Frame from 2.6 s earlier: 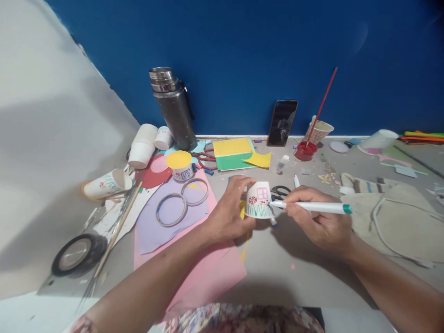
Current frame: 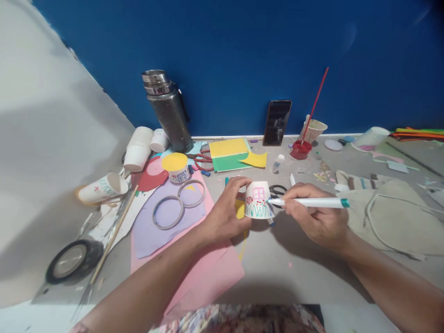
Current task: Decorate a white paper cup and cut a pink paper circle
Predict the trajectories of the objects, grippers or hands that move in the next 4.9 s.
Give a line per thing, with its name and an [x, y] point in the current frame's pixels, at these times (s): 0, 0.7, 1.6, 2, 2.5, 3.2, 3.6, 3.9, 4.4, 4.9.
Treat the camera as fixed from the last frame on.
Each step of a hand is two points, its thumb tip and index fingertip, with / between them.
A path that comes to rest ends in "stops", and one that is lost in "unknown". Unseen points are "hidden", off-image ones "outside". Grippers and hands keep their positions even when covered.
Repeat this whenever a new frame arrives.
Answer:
white paper cup with house and flower drawings: [259, 201] [259, 201] [259, 204] [259, 203] [257, 204] [250, 188] [244, 184] [243, 181] [238, 170] [230, 170]
white marker with green end: [309, 203] [312, 200] [305, 206] [307, 205] [302, 208] [310, 196] [292, 203] [285, 204] [269, 199] [267, 202]
left hand: [250, 218]/[257, 187] [251, 218]/[257, 186] [254, 221]/[259, 189] [252, 220]/[258, 189] [255, 222]/[259, 190] [246, 203]/[242, 174] [245, 200]/[236, 174] [240, 196]/[233, 171] [225, 185]/[234, 156] [225, 185]/[223, 156]
right hand: [288, 199]/[284, 206] [291, 198]/[287, 205] [284, 202]/[281, 210] [287, 201]/[284, 208] [283, 204]/[280, 214] [289, 190]/[282, 186] [275, 198]/[269, 193] [273, 198]/[265, 192] [269, 196]/[256, 192] [268, 200]/[258, 200]

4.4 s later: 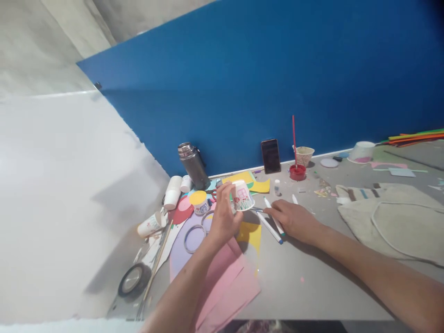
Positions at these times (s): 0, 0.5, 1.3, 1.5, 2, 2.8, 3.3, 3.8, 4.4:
white paper cup with house and flower drawings: [242, 196] [236, 197] [203, 198] [197, 199] [195, 202] [191, 213] [187, 212] [198, 209] [247, 212]
white marker with green end: [275, 218] [281, 225] [257, 212] [254, 212] [254, 195] stops
left hand: [235, 209]/[236, 186] [234, 208]/[229, 187] [205, 211]/[192, 192] [202, 211]/[185, 194] [195, 216]/[187, 199] [182, 224]/[196, 208] [181, 217]/[199, 212] [192, 217]/[204, 208] [245, 231]/[236, 205]
right hand: [276, 216]/[265, 214] [277, 220]/[269, 222] [285, 225]/[266, 225] [286, 226]/[267, 226] stops

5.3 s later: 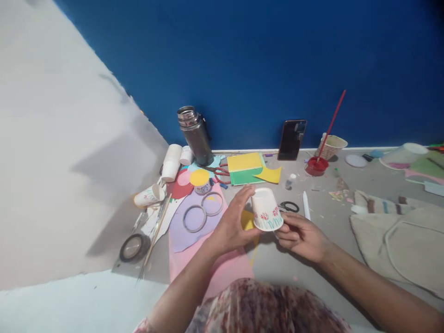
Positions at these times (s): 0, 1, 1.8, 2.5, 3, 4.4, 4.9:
white paper cup with house and flower drawings: [266, 210] [235, 189] [239, 162] [242, 168] stops
pink paper sheet: [225, 268] [225, 268] [225, 268] [225, 268] [225, 268] [213, 266] [232, 229]
left hand: [261, 229]/[256, 189] [233, 202]/[227, 177] [234, 173]/[238, 156] [239, 188]/[240, 171] [249, 230]/[251, 238] [196, 263]/[205, 256] [206, 253]/[192, 230]
right hand: [281, 218]/[283, 226] [276, 218]/[273, 223] [277, 218]/[275, 223] [279, 209]/[281, 214] [285, 206]/[284, 210] [238, 252]/[227, 238] [272, 221]/[269, 227]

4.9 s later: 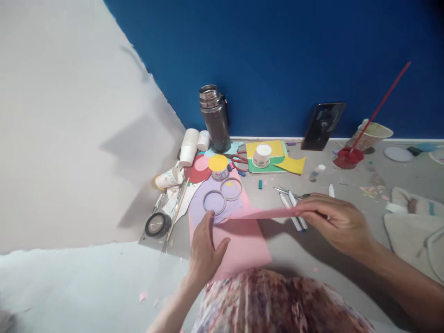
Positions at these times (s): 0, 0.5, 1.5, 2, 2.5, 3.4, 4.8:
pink paper sheet: [257, 215] [294, 216] [223, 211] [217, 225] [299, 255] [295, 242] [294, 237]
white marker with blue end: [287, 205] [287, 205] [287, 205] [293, 198] [335, 202] [355, 216] [355, 216]
black-handled scissors: [298, 196] [298, 196] [298, 196] [309, 196] [328, 194] [359, 208] [359, 208]
white marker with pink end: [332, 191] [332, 191] [332, 191] [332, 191] [365, 196] [359, 197] [359, 197]
left hand: [223, 235]/[210, 213] [236, 221]/[246, 230] [191, 212]/[184, 212] [186, 196]/[180, 204] [288, 195]/[286, 204] [307, 250]/[303, 215] [282, 267]/[295, 237]
right hand: [299, 211]/[295, 216] [319, 219]/[332, 234] [287, 243]/[284, 242] [295, 214]/[286, 201] [344, 217]/[325, 202] [304, 261]/[303, 224] [326, 210]/[324, 216]

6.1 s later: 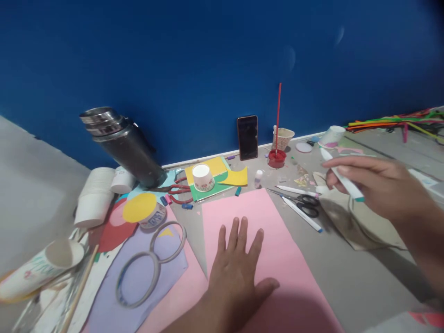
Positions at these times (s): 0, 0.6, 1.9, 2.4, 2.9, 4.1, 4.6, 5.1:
white marker with green end: [342, 175] [248, 232] [257, 234] [268, 255] [266, 251] hidden hidden [266, 232]
metal bangle: [137, 279] [137, 279] [223, 221] [225, 231] [225, 231] [224, 225] stops
left hand: [271, 282]/[263, 230] [281, 286]/[259, 238] [232, 255]/[231, 221] outside/[293, 289] [289, 326]/[289, 299] [230, 247]/[235, 246] [232, 255]/[234, 242] [228, 257]/[233, 243]
right hand: [338, 167]/[323, 165] [247, 232]/[241, 233] [257, 243]/[245, 240] [268, 257]/[254, 257] [274, 254]/[254, 253] unknown

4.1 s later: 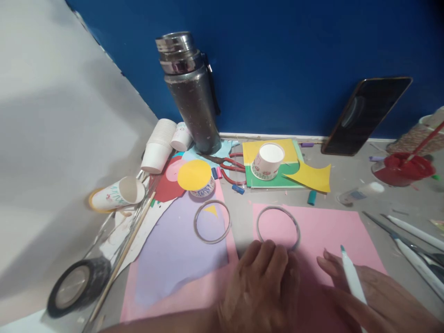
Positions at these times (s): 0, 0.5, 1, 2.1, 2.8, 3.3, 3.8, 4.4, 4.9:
white marker with green end: hidden hidden [354, 281] [355, 282] [360, 297] [365, 311] [361, 306] [404, 306] [296, 220]
metal bangle: [278, 229] [276, 229] [275, 229] [272, 227] [275, 228] [277, 224] [272, 222] stops
left hand: [291, 271]/[294, 270] [285, 277]/[291, 260] [278, 275]/[289, 260] [279, 276]/[287, 261] [283, 290]/[284, 286] [289, 284]/[288, 272] [280, 275]/[287, 266] [279, 275]/[284, 261] [282, 274]/[283, 267]

